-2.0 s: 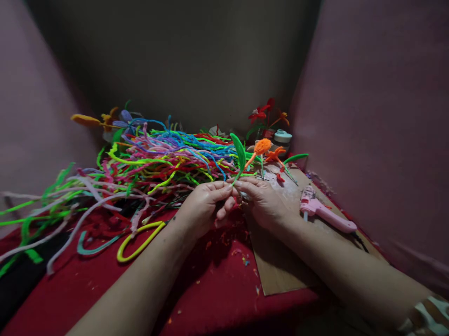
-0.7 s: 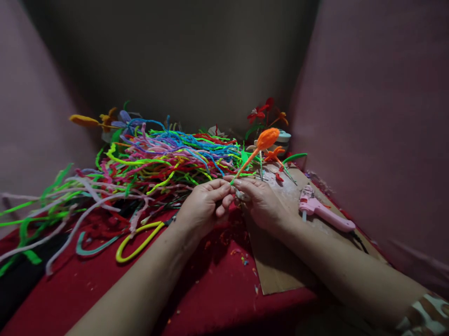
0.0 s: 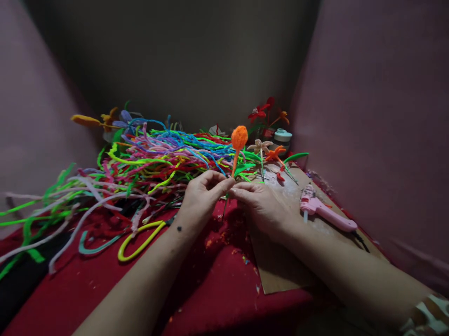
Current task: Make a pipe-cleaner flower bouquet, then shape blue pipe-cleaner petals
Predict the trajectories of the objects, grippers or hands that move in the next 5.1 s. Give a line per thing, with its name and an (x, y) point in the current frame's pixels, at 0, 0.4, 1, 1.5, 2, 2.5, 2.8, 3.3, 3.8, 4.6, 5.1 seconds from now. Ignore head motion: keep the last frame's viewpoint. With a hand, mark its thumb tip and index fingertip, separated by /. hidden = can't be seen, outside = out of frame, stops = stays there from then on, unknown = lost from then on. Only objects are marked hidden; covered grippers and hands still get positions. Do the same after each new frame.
orange pipe-cleaner bud with green leaf: (236, 162) (229, 166) (228, 169) (227, 170) (228, 171) (234, 166) (232, 164) (230, 168) (220, 168) (221, 165) (219, 169)
left hand: (237, 182)/(230, 187) (237, 188)/(228, 197) (235, 188)/(226, 199) (232, 189)/(226, 201) (233, 190)/(227, 198) (235, 185)/(233, 190) (235, 188)/(230, 195) (232, 190)/(222, 199) (231, 189)/(227, 201) (233, 186)/(226, 192) (229, 187)/(226, 196)
right hand: (230, 191)/(229, 198) (225, 202)/(231, 212) (223, 201)/(230, 206) (221, 204)/(218, 203) (221, 203)/(223, 211) (224, 200)/(232, 207) (229, 200)/(224, 208) (222, 203)/(219, 210) (227, 207)/(224, 215) unknown

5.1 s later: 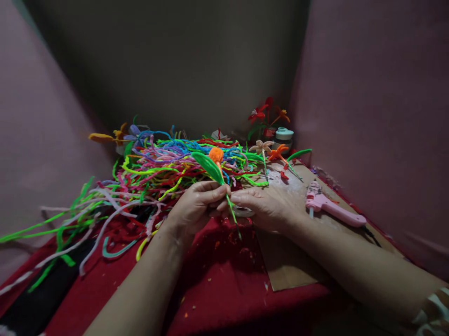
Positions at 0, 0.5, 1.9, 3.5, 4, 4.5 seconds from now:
orange pipe-cleaner bud with green leaf: (220, 174) (231, 167) (222, 167) (223, 169) (228, 178) (236, 195)
tape roll with white spool: (243, 212) hidden (242, 209) (243, 217) (243, 223) hidden
left hand: (231, 189)/(229, 198) (237, 192)/(228, 198) (240, 190)/(236, 192) (235, 188)/(229, 195) (227, 198)/(230, 200) (237, 206)/(230, 216)
right hand: (231, 201)/(221, 213) (233, 201)/(230, 213) (231, 186)/(231, 216) (226, 205)/(225, 221) (227, 219)/(229, 239) (233, 217)/(236, 232)

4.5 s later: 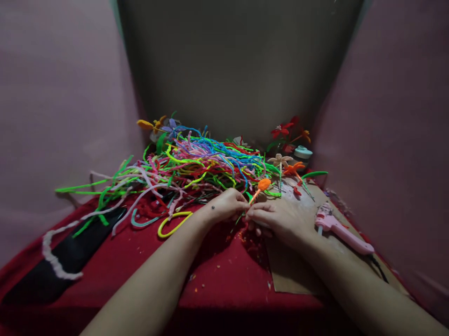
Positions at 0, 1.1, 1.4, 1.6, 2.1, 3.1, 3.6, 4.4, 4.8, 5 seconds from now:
orange pipe-cleaner bud with green leaf: (255, 196) hidden hidden (255, 196) (257, 196) (260, 198) (265, 197) (266, 200) (258, 203) (261, 206)
red and yellow scissors: (180, 223) (204, 250) (213, 259) (216, 258) (223, 253) (196, 231) (186, 223) stops

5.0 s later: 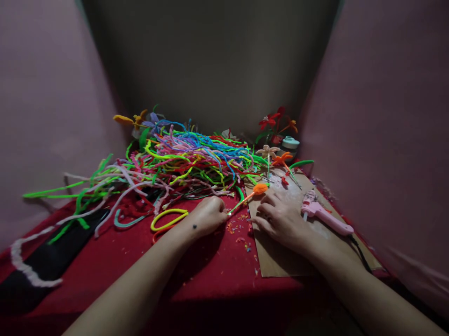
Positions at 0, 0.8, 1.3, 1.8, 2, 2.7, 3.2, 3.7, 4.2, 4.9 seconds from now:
orange pipe-cleaner bud with green leaf: (248, 198) (249, 168) (247, 165) (253, 160) (246, 165) (237, 197) (237, 208) (255, 180) (264, 164) (259, 162)
left hand: (227, 216)/(223, 223) (232, 200)/(227, 209) (235, 202)/(234, 210) (235, 199)/(232, 191) (230, 171)/(227, 176) (239, 183)/(235, 191) (224, 172)/(227, 180) (215, 171)/(215, 177) (231, 167)/(230, 167) (251, 193)/(248, 199)
right hand: (255, 215)/(258, 216) (234, 194)/(232, 194) (234, 191)/(234, 198) (235, 183)/(241, 194) (233, 186)/(235, 191) (238, 198)/(232, 207) (240, 199)/(227, 202) (240, 193)/(236, 203) (248, 179)/(248, 193) (246, 182)/(244, 186)

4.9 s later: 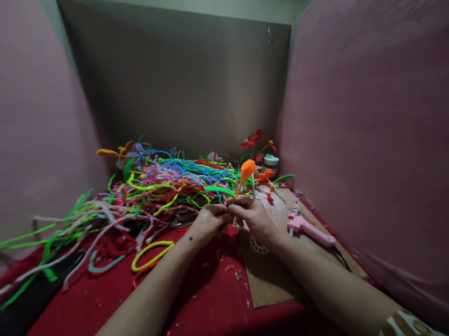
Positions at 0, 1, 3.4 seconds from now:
orange pipe-cleaner bud with green leaf: (241, 185) (217, 172) (240, 168)
beige pipe-cleaner flower with green leaf: hidden (271, 151) (248, 183)
left hand: (236, 216)/(235, 223) (223, 204)/(222, 206) (226, 206)/(231, 209)
right hand: (230, 206)/(229, 210) (256, 166)/(258, 172) (236, 207)/(229, 209)

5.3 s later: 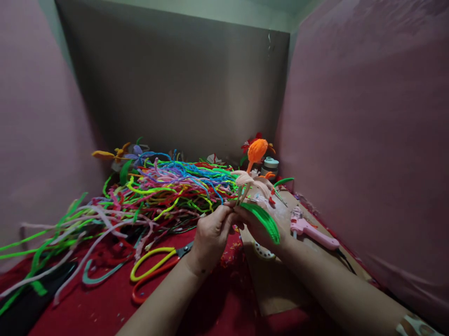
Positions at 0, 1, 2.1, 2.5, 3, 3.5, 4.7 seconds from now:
orange pipe-cleaner bud with green leaf: (249, 169) (244, 167) (217, 157) (207, 154) (191, 152) (205, 155) (229, 162)
beige pipe-cleaner flower with green leaf: (250, 184) (248, 179) (225, 166) (216, 163) (201, 160) (213, 163) (221, 170)
open orange pipe-cleaner flower with green leaf: (268, 177) (268, 177) (274, 155) (275, 149) (229, 174) (241, 168) (245, 169)
left hand: (235, 217)/(240, 220) (243, 215)/(248, 224) (225, 205)/(230, 212) (222, 201)/(225, 210) (211, 197)/(215, 205) (218, 202)/(221, 210) (232, 212)/(233, 216)
right hand: (236, 206)/(228, 208) (238, 206)/(233, 215) unknown

